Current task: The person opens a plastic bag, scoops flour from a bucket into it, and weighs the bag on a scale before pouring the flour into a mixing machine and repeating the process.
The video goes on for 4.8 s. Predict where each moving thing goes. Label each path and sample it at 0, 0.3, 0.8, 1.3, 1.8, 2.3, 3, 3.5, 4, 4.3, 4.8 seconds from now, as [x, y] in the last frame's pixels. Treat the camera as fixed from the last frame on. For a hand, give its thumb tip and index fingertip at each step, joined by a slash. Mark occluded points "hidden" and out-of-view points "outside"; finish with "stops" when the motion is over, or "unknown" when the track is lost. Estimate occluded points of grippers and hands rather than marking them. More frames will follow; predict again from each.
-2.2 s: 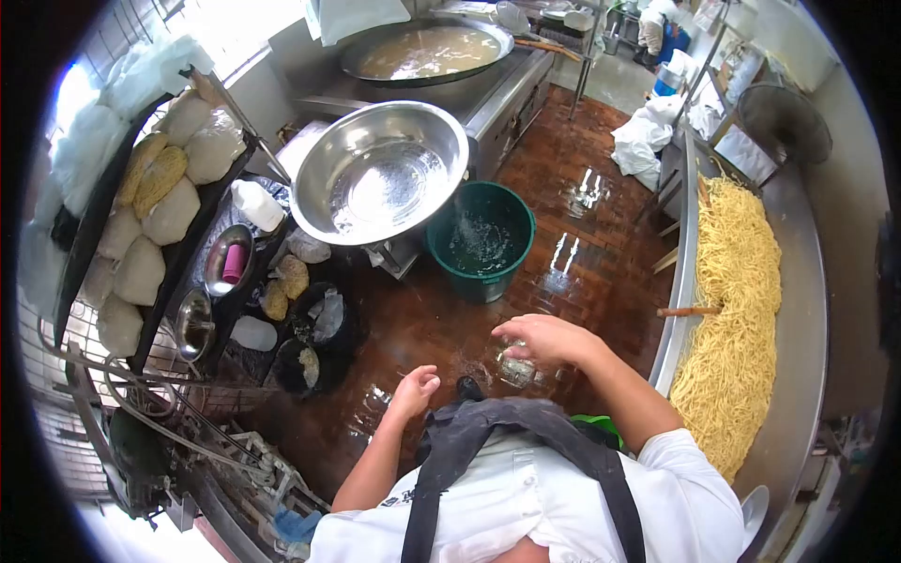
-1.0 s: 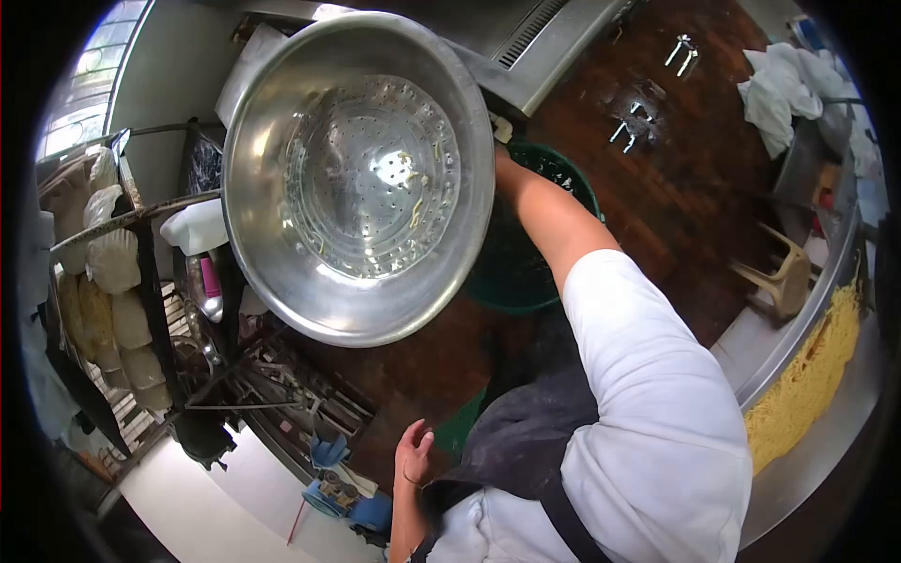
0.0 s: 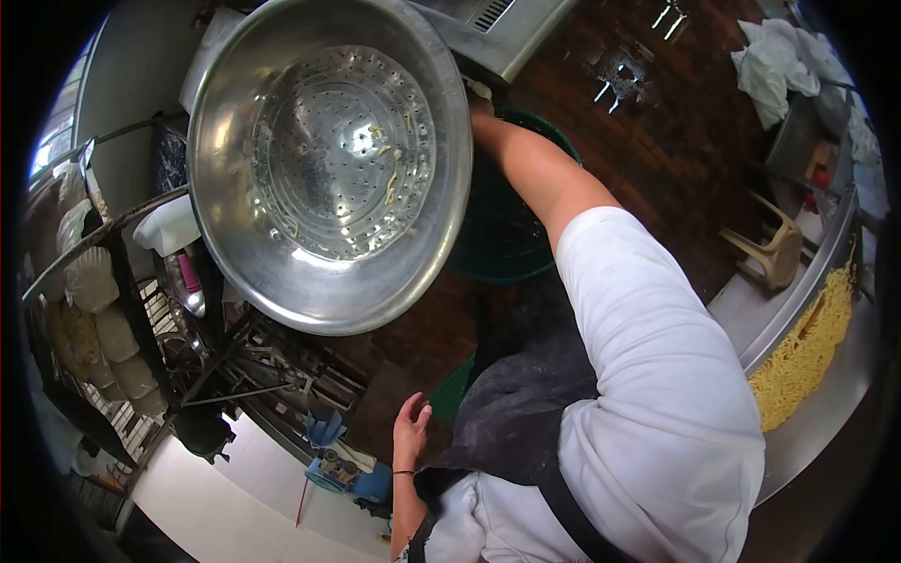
left hand: [428, 408]/[420, 394] [424, 409]/[417, 395] [371, 401]/[360, 377] outside/[175, 534] unknown
right hand: [443, 110]/[453, 105] [469, 126]/[481, 129] [373, 244]/[369, 188] unknown

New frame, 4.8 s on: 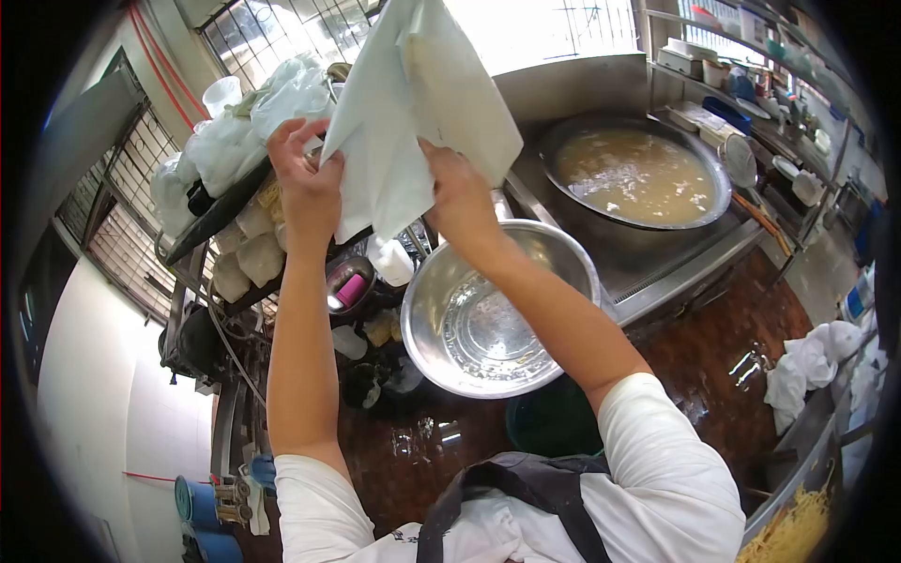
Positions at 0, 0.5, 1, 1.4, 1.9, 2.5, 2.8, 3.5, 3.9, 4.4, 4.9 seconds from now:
white plastic bag: hidden [393, 172] [440, 276] [409, 330] [325, 468] [265, 528] [229, 542] [197, 560] [194, 559] [175, 556] [150, 504]
bundle of white plastic bags: [415, 113] [474, 77] [444, 102] [482, 100] [482, 100] hidden hidden hidden hidden hidden hidden
left hand: [331, 149]/[323, 122] [438, 217]/[424, 175] [413, 250]/[409, 235] [378, 355]/[386, 353] [299, 474]/[300, 470] [256, 539]/[261, 539] outside outside outside outside [162, 537]/[161, 534]
right hand: [423, 195]/[426, 140] [441, 164]/[419, 140] [438, 360]/[424, 349] [420, 330]/[430, 309] [317, 446]/[318, 437] [266, 502]/[268, 500] [228, 522]/[230, 518] [197, 554]/[199, 549] [193, 531]/[193, 528] [171, 536]/[170, 536] [161, 505]/[160, 504]

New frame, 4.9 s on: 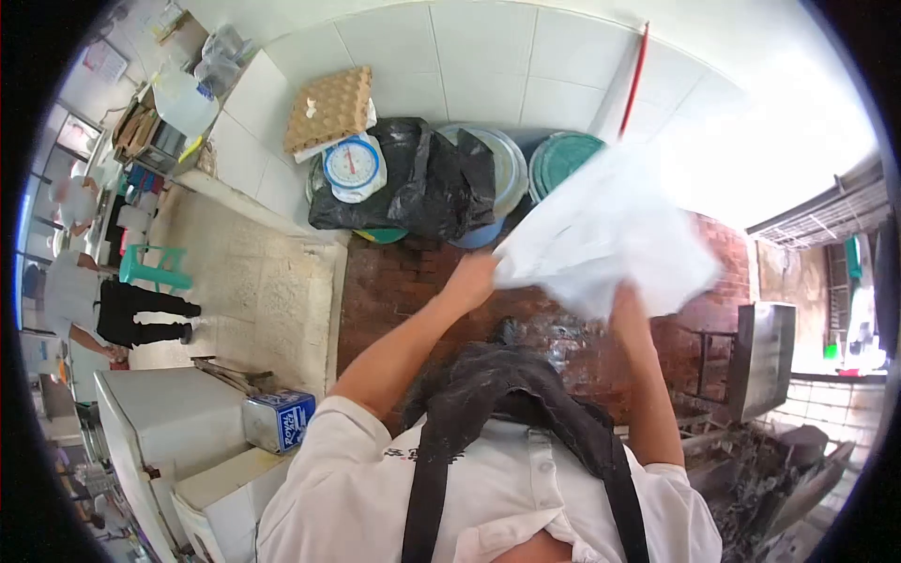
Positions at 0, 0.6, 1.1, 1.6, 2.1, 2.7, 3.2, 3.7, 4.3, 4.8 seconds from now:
white plastic bag: [612, 239] [552, 188] [560, 190] [550, 197] [547, 207] [546, 213] [554, 213] [580, 270] [576, 271] [584, 242]
black plastic bag: [415, 180] [421, 163] [422, 173] [368, 139] [363, 138] [384, 129] stops
green bucket lid: [563, 160] [563, 160] [563, 160] [563, 160] [563, 160] [563, 160] [579, 172] [585, 188] [600, 189] [488, 176]
left hand: [489, 276]/[498, 262] [468, 181]/[440, 187] [441, 172]/[435, 175] [383, 121]/[371, 128] [389, 137]/[380, 135] [360, 159]/[360, 163] [547, 161]/[537, 156] [552, 160]/[531, 158] [571, 175]/[567, 173] [431, 166]/[427, 164]
right hand: [612, 313]/[613, 293] [603, 209]/[596, 195] [585, 196]/[573, 196] [577, 204]/[566, 207] [583, 211]/[573, 213] [584, 214]/[575, 213] [578, 219]/[581, 221] [597, 283]/[599, 285] [596, 282]/[598, 284] [583, 244]/[585, 250]

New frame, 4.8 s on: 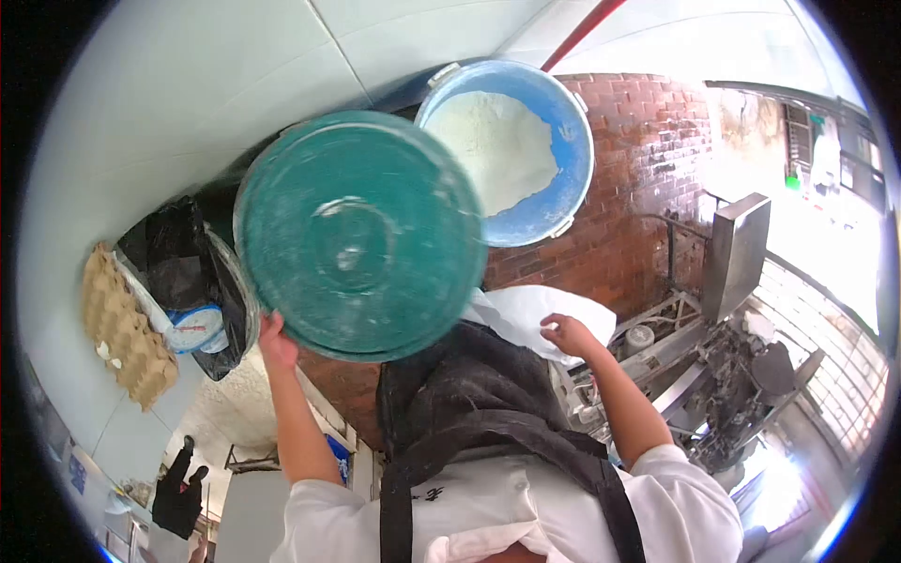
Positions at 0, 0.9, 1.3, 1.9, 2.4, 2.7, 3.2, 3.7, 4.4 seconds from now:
white plastic bag: [542, 318] [493, 296] [463, 290] [447, 267] [443, 267] [450, 273] [428, 256] [417, 250] [423, 247]
green bucket lid: [359, 236] [331, 217] [315, 249] [345, 205] [321, 224] [328, 260] [332, 317] stops
gray-blue bucket lid: hidden hidden [351, 145] [249, 254] [231, 275] [267, 180] [281, 249] [282, 253] [287, 247]
white plastic scoop: hidden hidden hidden hidden hidden hidden [308, 202] [311, 206] [397, 182]
left hand: [279, 314]/[270, 296] [292, 297]/[296, 290] [287, 333]/[286, 321] [274, 276]/[256, 294] [254, 293]/[247, 293] [288, 344]/[281, 337] [315, 388]/[315, 381] [322, 389]/[321, 382] [319, 389]/[324, 381]
right hand: [543, 335]/[544, 327] [552, 305]/[543, 299] [484, 291]/[486, 273] [422, 218]/[446, 203] [413, 236]/[416, 227] [422, 260]/[423, 229] [370, 227]/[373, 214] [317, 213]/[314, 190] [429, 171]/[458, 151]

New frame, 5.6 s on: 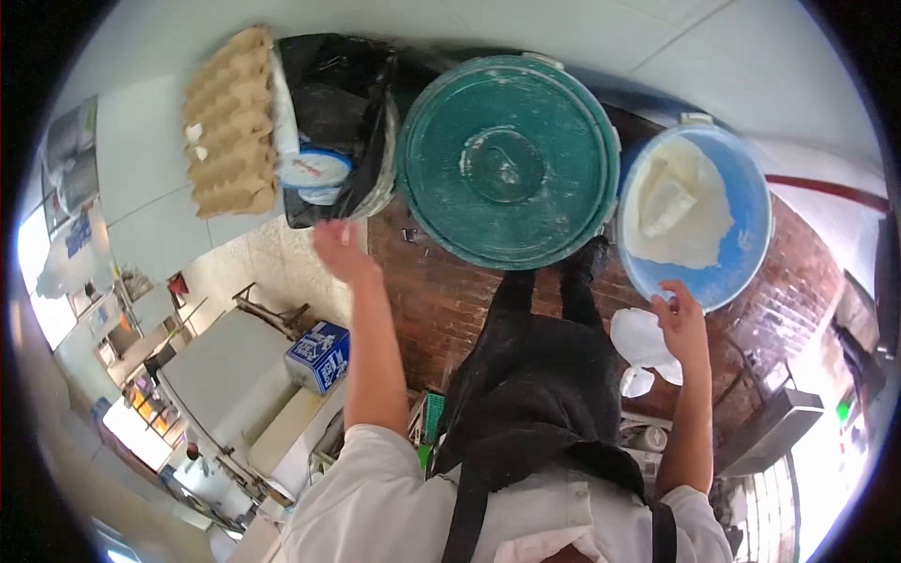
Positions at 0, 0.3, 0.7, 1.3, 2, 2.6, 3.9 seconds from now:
white plastic bag: [642, 345] [633, 333] [619, 316] [618, 314] [617, 315] [616, 315] [602, 312]
cardboard egg tray: [232, 127] [232, 124] [218, 136] [243, 135] [214, 133] [213, 130] [228, 140]
left hand: [314, 235]/[319, 223] [227, 191]/[244, 177] [211, 207]/[215, 190] [279, 223]/[277, 199] [196, 198]/[203, 185] [191, 190]/[209, 173] [212, 196]/[217, 180]
right hand: [656, 299]/[663, 290] [647, 285]/[653, 277] [646, 287]/[653, 279] [654, 296]/[659, 288] [651, 293]/[656, 286] [643, 289]/[650, 282] [620, 285]/[628, 276]

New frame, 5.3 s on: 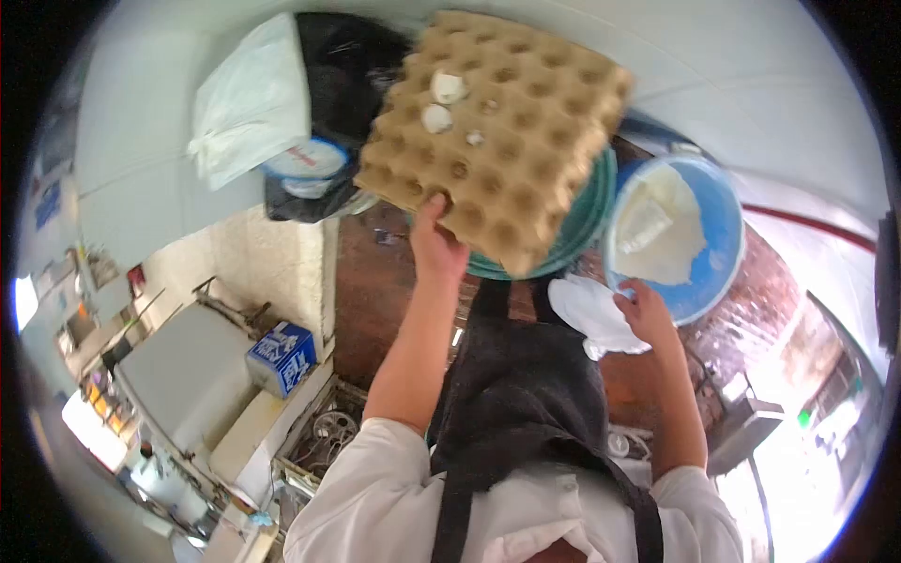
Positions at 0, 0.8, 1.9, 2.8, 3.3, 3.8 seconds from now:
white plastic bag: [593, 314] [658, 301] [733, 280] [628, 294] [632, 297] [640, 280]
white plastic scoop: [643, 222] [643, 222] [643, 222] [639, 206] [703, 243] [651, 229]
left hand: [436, 198]/[436, 176] [625, 253]/[624, 239] [714, 263]/[711, 257] [595, 355]/[590, 345] [590, 354]/[581, 344] [613, 331]/[608, 323]
right hand: [617, 297]/[622, 288] [629, 366]/[629, 360] [751, 299]/[751, 288] [646, 210]/[642, 216] [676, 249]/[674, 244] [652, 242]/[656, 231]

